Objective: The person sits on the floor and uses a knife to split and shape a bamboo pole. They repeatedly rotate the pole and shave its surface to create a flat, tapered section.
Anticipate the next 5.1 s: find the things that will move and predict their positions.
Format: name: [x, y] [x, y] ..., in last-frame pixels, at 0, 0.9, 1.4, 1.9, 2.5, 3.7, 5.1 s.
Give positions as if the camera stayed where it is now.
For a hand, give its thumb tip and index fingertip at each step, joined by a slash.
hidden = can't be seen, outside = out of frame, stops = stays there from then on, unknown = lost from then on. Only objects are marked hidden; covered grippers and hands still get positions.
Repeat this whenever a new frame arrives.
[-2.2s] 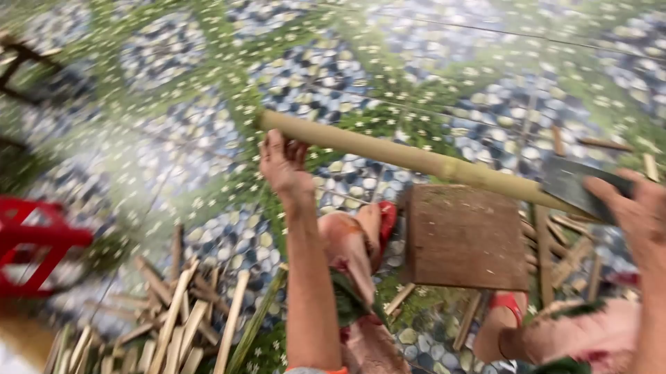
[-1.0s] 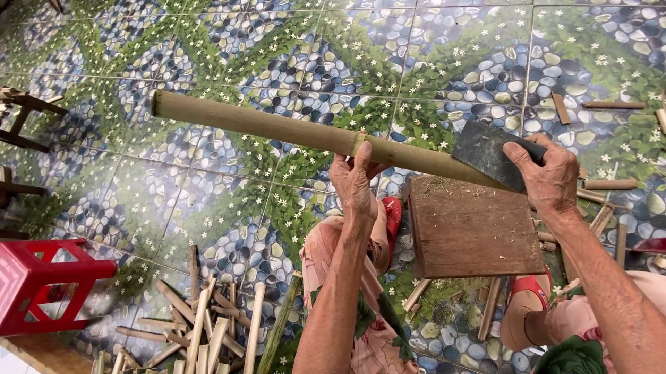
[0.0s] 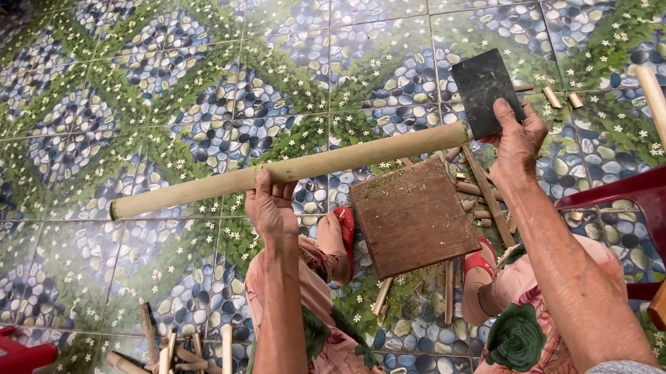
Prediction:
long green bamboo slat: [291, 169] [306, 174] [319, 182] [321, 186] [313, 187] [310, 189] [376, 203]
dark rectangular scraper plate: [487, 93] [484, 96] [471, 102] [453, 111] [446, 115] [433, 121] [401, 130]
left hand: [263, 172]/[260, 170] [298, 173]/[284, 159] [304, 174]/[287, 161] [300, 172]/[284, 153] [298, 169]/[297, 153] [310, 168]/[300, 163] [384, 197]/[386, 181]
right hand: [499, 103]/[503, 100] [494, 106]/[505, 101] [483, 110]/[496, 99] [466, 119]/[485, 103] [456, 121]/[478, 108] [445, 125]/[449, 121] [413, 139]/[409, 127]

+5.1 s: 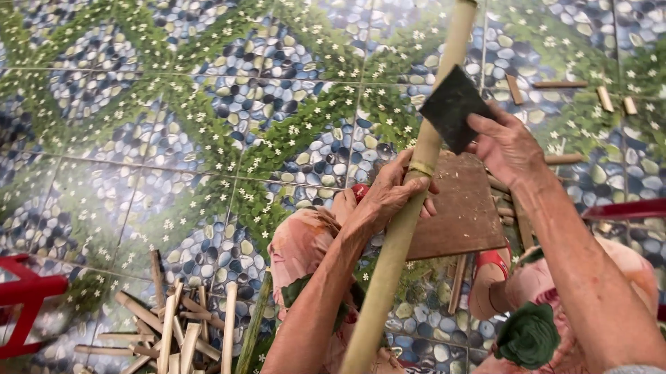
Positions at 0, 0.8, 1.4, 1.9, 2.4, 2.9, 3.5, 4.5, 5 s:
long green bamboo slat: [416, 185] [426, 131] [379, 137] [363, 150] [372, 149] [355, 154] [322, 171] [333, 159] [328, 156]
dark rectangular scraper plate: [458, 109] [499, 85] [412, 203] stops
knife with wooden handle: hidden hidden outside outside outside outside [509, 137] [441, 165] [430, 173]
left hand: [430, 179]/[432, 162] [362, 142]/[370, 137] [339, 128]/[342, 138] [350, 139]/[346, 149] [357, 138]/[359, 145] [343, 140]/[354, 147] [296, 147]/[310, 160] [294, 146]/[299, 136] [311, 152]/[301, 141]
right hand: [469, 121]/[465, 107] [507, 97]/[512, 93] [458, 194]/[464, 170] outside outside outside [506, 164]/[507, 162] [444, 190]/[448, 185] [436, 191]/[433, 196]

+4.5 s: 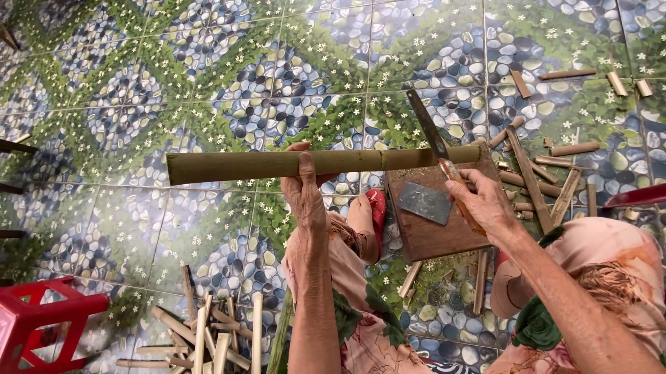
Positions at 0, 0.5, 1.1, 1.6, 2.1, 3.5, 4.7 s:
long green bamboo slat: [338, 162] [334, 160] [327, 180] [317, 198] [316, 206] [341, 191] [371, 178]
knife with wooden handle: [443, 161] [433, 170] [440, 179] [375, 203] [374, 205] [428, 188] [433, 181]
left hand: [302, 153]/[307, 144] [318, 157]/[308, 149] [266, 165]/[269, 157] [250, 191]/[254, 175] [256, 193]/[253, 180] [295, 185]/[289, 169] [334, 171]/[338, 174]
right hand: [449, 185]/[453, 180] [440, 186]/[440, 192] [445, 201]/[449, 205] [394, 250]/[396, 241] [410, 252]/[406, 242] [449, 227]/[444, 225] [457, 221]/[452, 227]

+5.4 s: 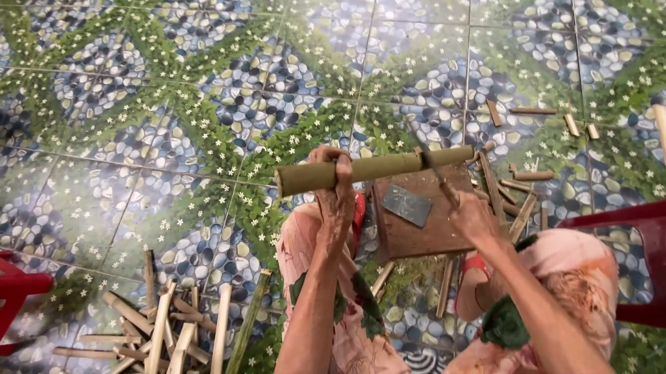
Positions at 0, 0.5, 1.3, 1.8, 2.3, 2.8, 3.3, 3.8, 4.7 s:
long green bamboo slat: [377, 167] [384, 167] [341, 165] [336, 167] [330, 160] [296, 157] [321, 139] [333, 151] [339, 156]
knife with wooden handle: [441, 182] [431, 186] [503, 136] [475, 147] [444, 163] [451, 155] [459, 149] [459, 151] [456, 170]
left hand: [343, 157]/[347, 166] [355, 160]/[360, 166] [280, 156]/[296, 166] [263, 154]/[275, 162] [311, 152]/[291, 155] [287, 144]/[271, 151] [287, 146]/[272, 136] [290, 147]/[281, 135] [284, 143]/[274, 139]
right hand: [454, 212]/[449, 216] [455, 222]/[450, 228] [487, 179]/[477, 171] [462, 177]/[463, 162] [438, 186]/[435, 176] [442, 180]/[439, 170] [447, 175]/[447, 164] [448, 176]/[446, 164] [453, 169]/[454, 167]

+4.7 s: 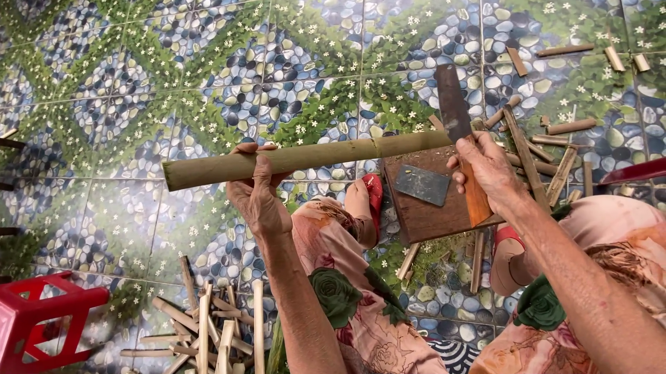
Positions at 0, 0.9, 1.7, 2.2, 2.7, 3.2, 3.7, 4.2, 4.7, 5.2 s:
long green bamboo slat: [323, 155] [333, 149] [331, 151] [328, 154] [330, 155] [326, 152] [325, 154] [330, 150] [338, 154] [312, 156]
knife with wooden handle: [463, 143] [409, 170] [405, 173] [395, 177] [420, 172] [415, 162] [421, 166] [458, 153] [430, 157] [470, 124]
left hand: [261, 152]/[251, 149] [261, 148]/[252, 144] [268, 150]/[257, 145] [263, 153]/[254, 149] [263, 155]/[252, 150] [309, 154]/[285, 130] [316, 161]/[298, 135] [302, 155]/[281, 132] [378, 140]/[367, 138] [296, 152]/[297, 145]
right hand: [459, 142]/[461, 139] [409, 165]/[404, 174] [412, 165]/[407, 176] [399, 172]/[393, 185] [418, 162]/[412, 172] [419, 183]/[416, 164] [436, 189]/[435, 176] [459, 184]/[466, 178] [434, 184]/[436, 175] [468, 131]/[471, 130]

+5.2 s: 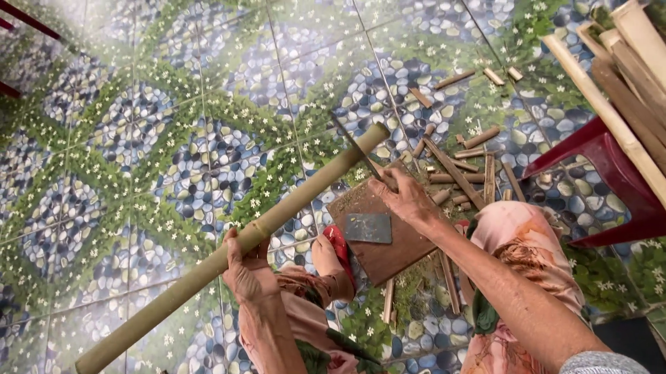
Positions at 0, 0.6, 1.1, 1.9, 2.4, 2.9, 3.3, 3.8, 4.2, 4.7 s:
long green bamboo slat: [248, 238] [249, 235] [243, 252] [242, 251] [249, 263] [246, 261] [249, 262] [244, 266] [241, 266] [237, 271]
knife with wooden handle: [375, 171] [411, 152] [393, 159] [392, 158] [400, 164] [394, 160] [368, 195] [369, 199] [390, 162] [393, 163]
left hand: [230, 240]/[232, 232] [246, 230]/[248, 215] [274, 222]/[274, 224] [288, 214]/[286, 217] [283, 215]/[278, 219] [275, 217]/[271, 221] [272, 217]/[270, 225] [274, 223]/[270, 227] [277, 245]/[269, 244] [272, 220]/[271, 226]
right hand: [372, 179]/[380, 174] [388, 165]/[397, 177] [386, 179]/[406, 183] [406, 175]/[411, 177] [424, 178]/[422, 187] [397, 200]/[389, 188] [389, 208]/[389, 206] [406, 190]/[403, 188] [410, 179]/[405, 173] [408, 180]/[413, 171]

